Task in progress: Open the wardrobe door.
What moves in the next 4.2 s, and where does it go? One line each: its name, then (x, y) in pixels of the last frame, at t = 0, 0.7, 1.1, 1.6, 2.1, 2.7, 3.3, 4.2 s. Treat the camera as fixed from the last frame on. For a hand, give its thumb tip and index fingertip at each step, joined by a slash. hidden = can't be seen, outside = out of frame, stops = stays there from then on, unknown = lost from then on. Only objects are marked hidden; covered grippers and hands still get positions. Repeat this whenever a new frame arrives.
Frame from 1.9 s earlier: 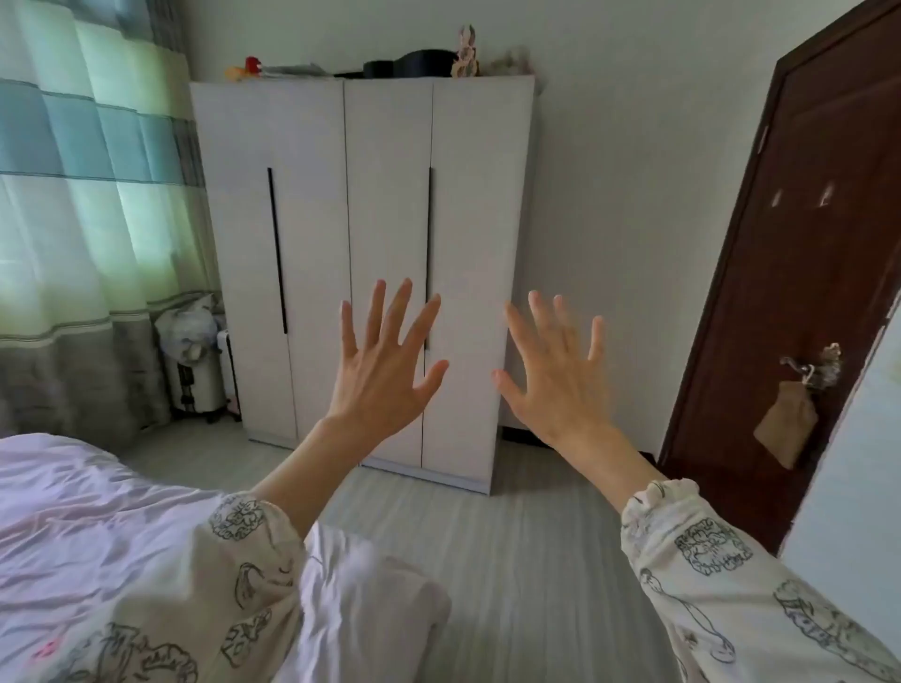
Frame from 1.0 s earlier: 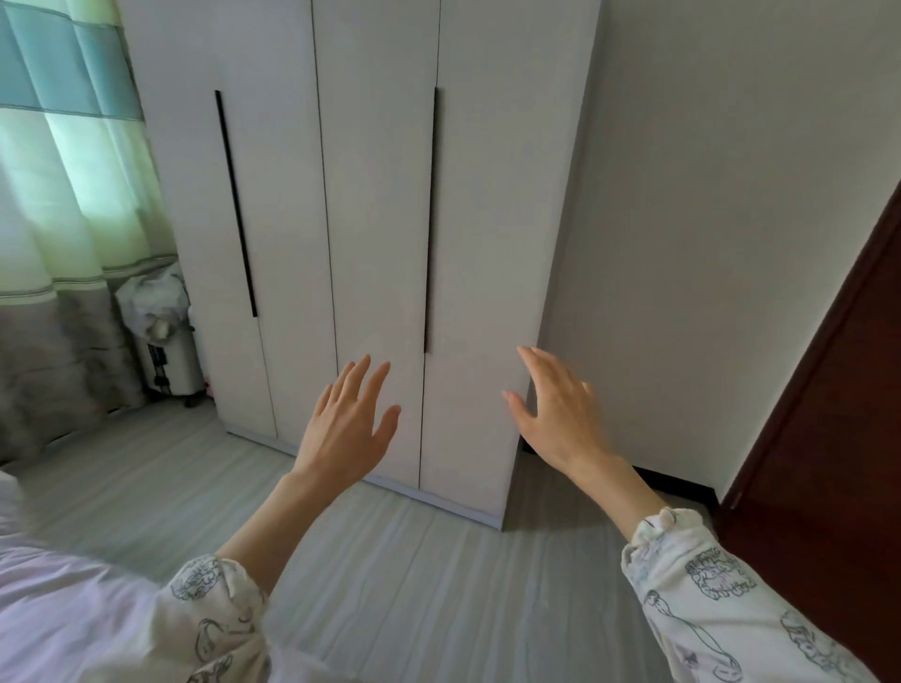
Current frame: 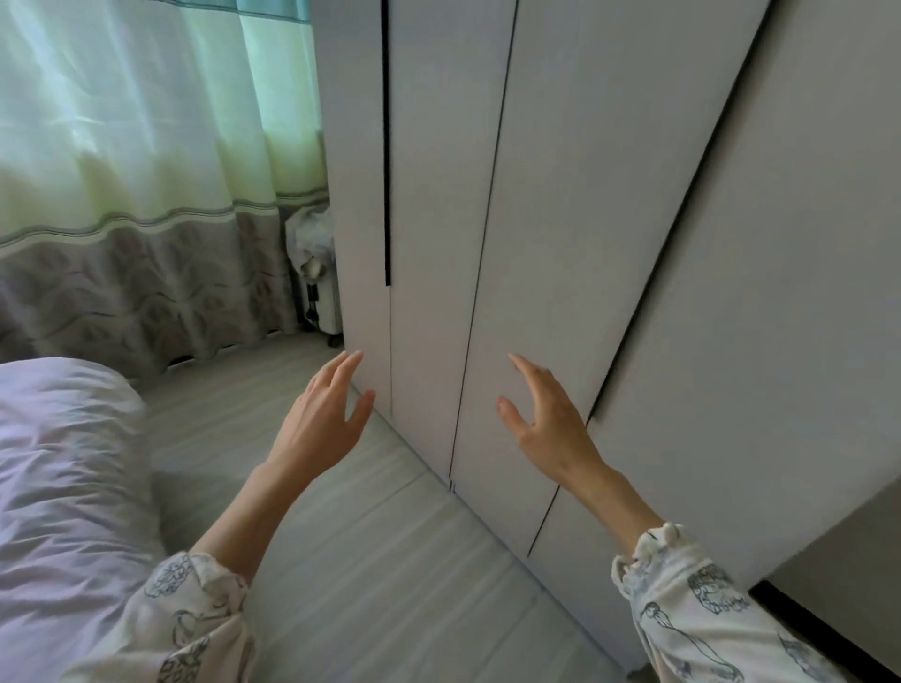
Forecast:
wardrobe door with long black handle: (355, 183) (355, 183) (355, 183) (355, 183) (355, 183) (361, 113) (323, 110) (262, 121)
left hand: (373, 391)/(357, 348) (342, 219)/(335, 196) (333, 159)/(329, 143) (323, 113)/(332, 106) (367, 103)/(377, 91) (369, 105)/(378, 101) (288, 104)/(300, 95) (183, 101)/(188, 80)
right hand: (497, 394)/(508, 349) (404, 204)/(408, 179) (378, 145)/(382, 122) (367, 104)/(375, 81) (397, 125)/(397, 83) (400, 128)/(399, 85) (303, 118)/(313, 104) (195, 105)/(210, 99)

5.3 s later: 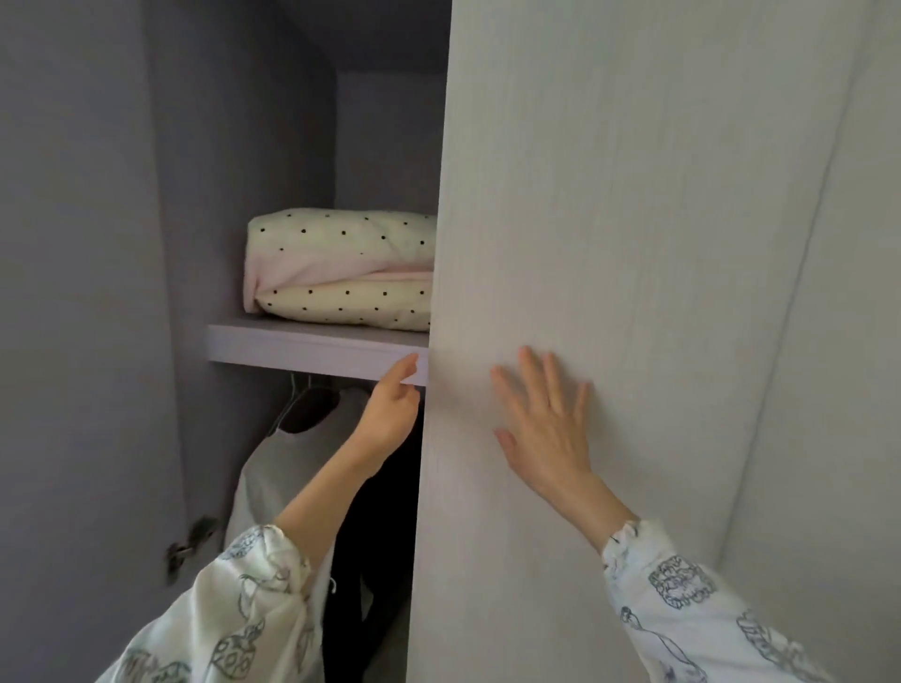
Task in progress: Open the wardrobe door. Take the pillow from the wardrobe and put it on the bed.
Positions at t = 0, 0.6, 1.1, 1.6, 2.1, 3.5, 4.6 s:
plain wardrobe door without handle: (605, 352) (580, 392) (601, 500) outside outside (710, 249) (710, 249)
cream polka-dot pillow with pink underside: (349, 245) (349, 245) (349, 245) (349, 245) (349, 245) (349, 245) (443, 230)
left hand: (410, 389)/(414, 357) (401, 423)/(428, 364) (434, 528)/(471, 447) outside outside (433, 267)/(445, 229) (451, 236)/(444, 203)
right hand: (501, 431)/(496, 370) (481, 478)/(492, 403) (487, 648)/(499, 546) outside outside (486, 264)/(498, 224) (469, 245)/(473, 206)

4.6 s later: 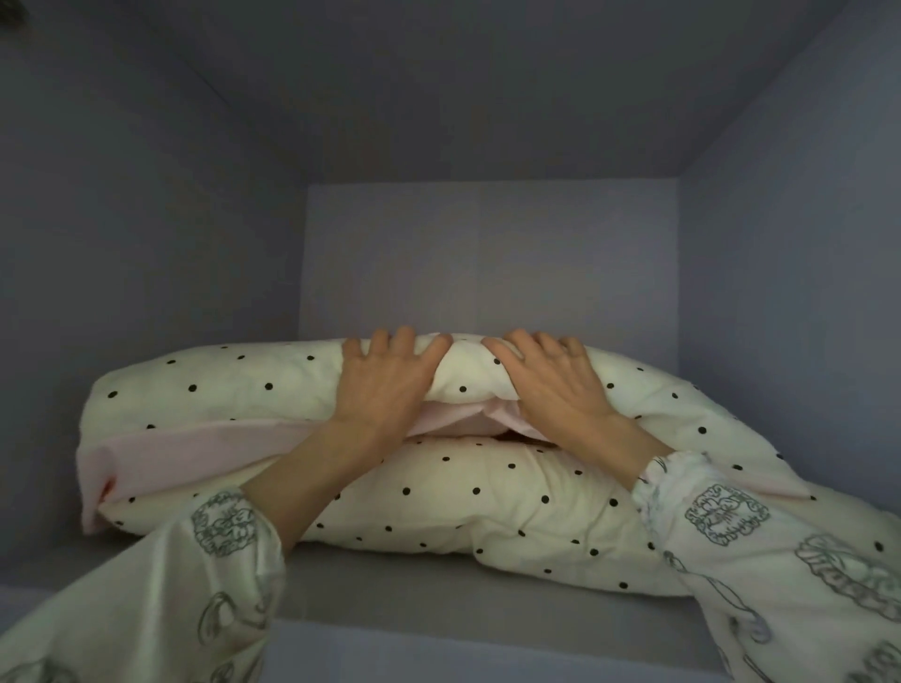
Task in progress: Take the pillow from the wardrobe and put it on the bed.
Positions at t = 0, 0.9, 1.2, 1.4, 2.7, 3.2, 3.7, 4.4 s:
cream polka-dot pillow with pink underside: (443, 391) (340, 676) outside (396, 632) outside outside outside outside
left hand: (454, 386)/(441, 332) outside/(337, 565) outside outside/(448, 574) (370, 564)/(330, 451) outside outside/(354, 547) (403, 664)/(275, 503)
right hand: (485, 395)/(486, 334) outside/(540, 586) outside outside outside/(516, 580) (562, 633)/(587, 513) outside/(737, 624) outside

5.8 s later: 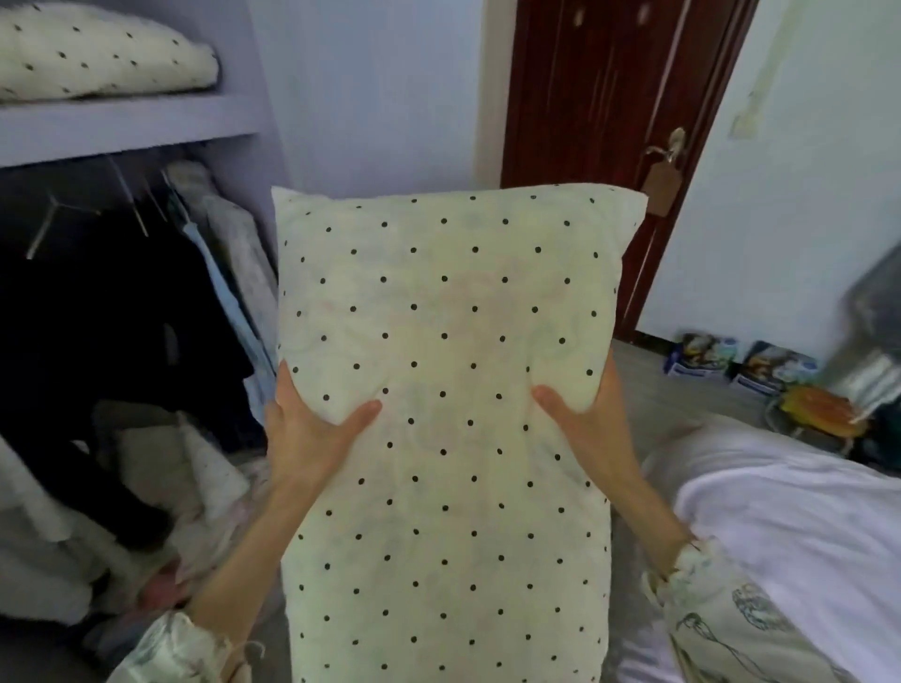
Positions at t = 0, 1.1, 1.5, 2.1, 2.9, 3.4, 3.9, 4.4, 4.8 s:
cream polka-dot pillow with pink underside: (448, 444) (696, 324) (702, 275) (770, 231) outside outside outside outside outside
left hand: (382, 399)/(290, 352) (660, 289)/(612, 254) (677, 250)/(637, 225) (751, 209)/(723, 190) outside outside outside outside outside
right hand: (532, 383)/(577, 330) (773, 303)/(831, 289) (766, 257)/(807, 249) (830, 212)/(875, 210) outside outside outside outside outside

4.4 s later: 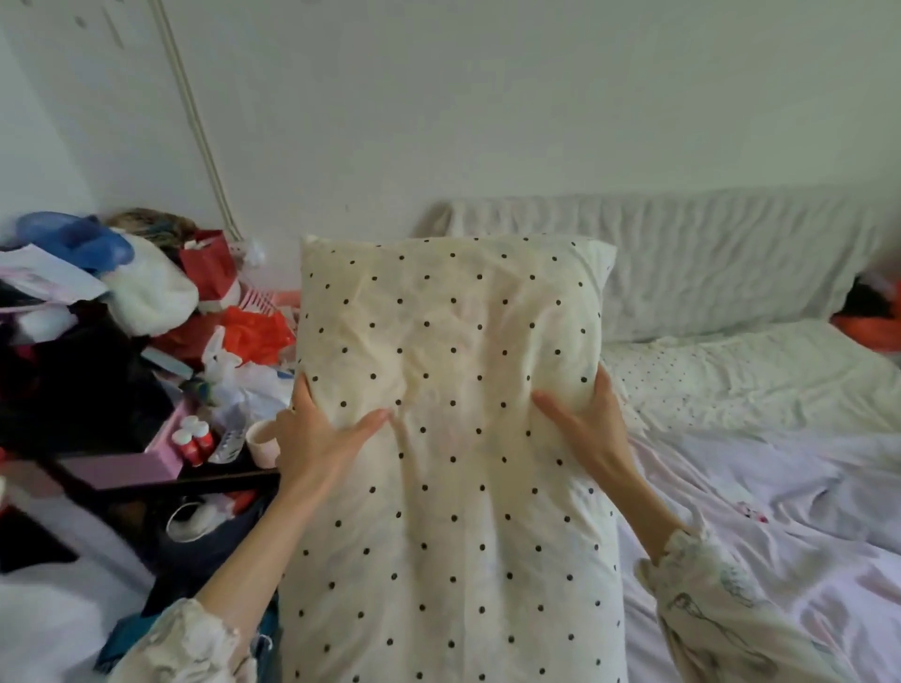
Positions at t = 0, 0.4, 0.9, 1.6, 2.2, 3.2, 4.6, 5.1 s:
cream polka-dot pillow with pink underside: (453, 465) (470, 320) (512, 276) (559, 285) (571, 343) (574, 337) (571, 338) (562, 332)
left hand: (391, 406)/(305, 365) (430, 272)/(371, 246) (493, 230)/(462, 211) (567, 255)/(557, 240) (570, 330)/(574, 320) (583, 311)/(578, 308) (552, 331)/(554, 315) (523, 337)/(530, 325)
right hand: (532, 390)/(582, 357) (528, 262)/(563, 250) (566, 244)/(596, 245) (609, 287)/(635, 301) (604, 371)/(627, 388) (614, 369)/(622, 387) (592, 368)/(602, 388) (539, 369)/(567, 379)

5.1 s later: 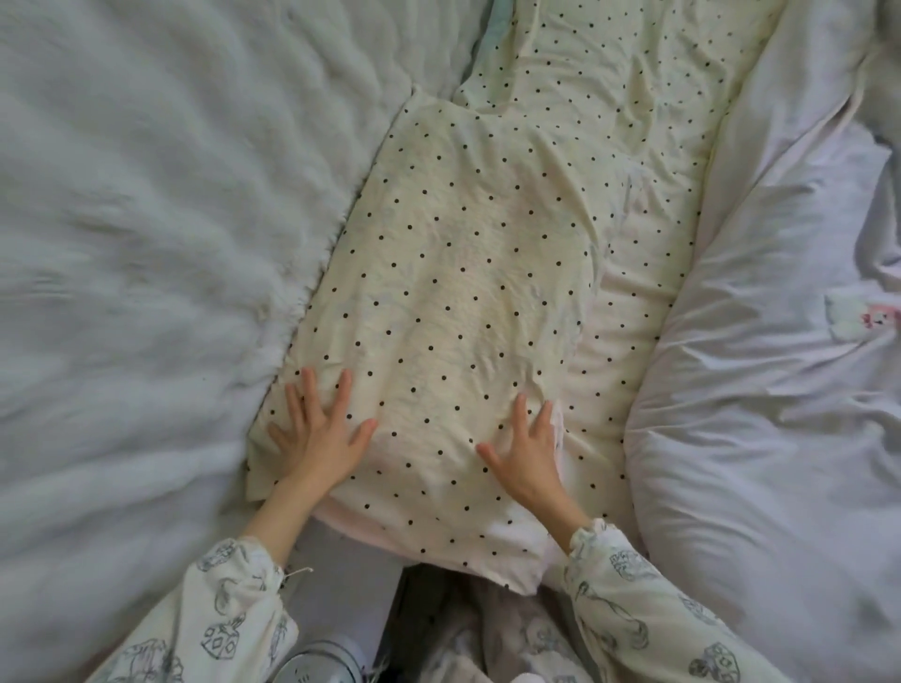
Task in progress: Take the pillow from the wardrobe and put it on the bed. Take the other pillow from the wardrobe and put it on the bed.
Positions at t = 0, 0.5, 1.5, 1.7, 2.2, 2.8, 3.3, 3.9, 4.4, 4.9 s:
cream polka-dot pillow with pink underside: (429, 338) (439, 396) hidden hidden hidden hidden hidden hidden hidden hidden
left hand: (376, 417)/(345, 369) (490, 490)/(471, 426) unknown
right hand: (478, 439)/(522, 391) (678, 547)/(702, 500) unknown

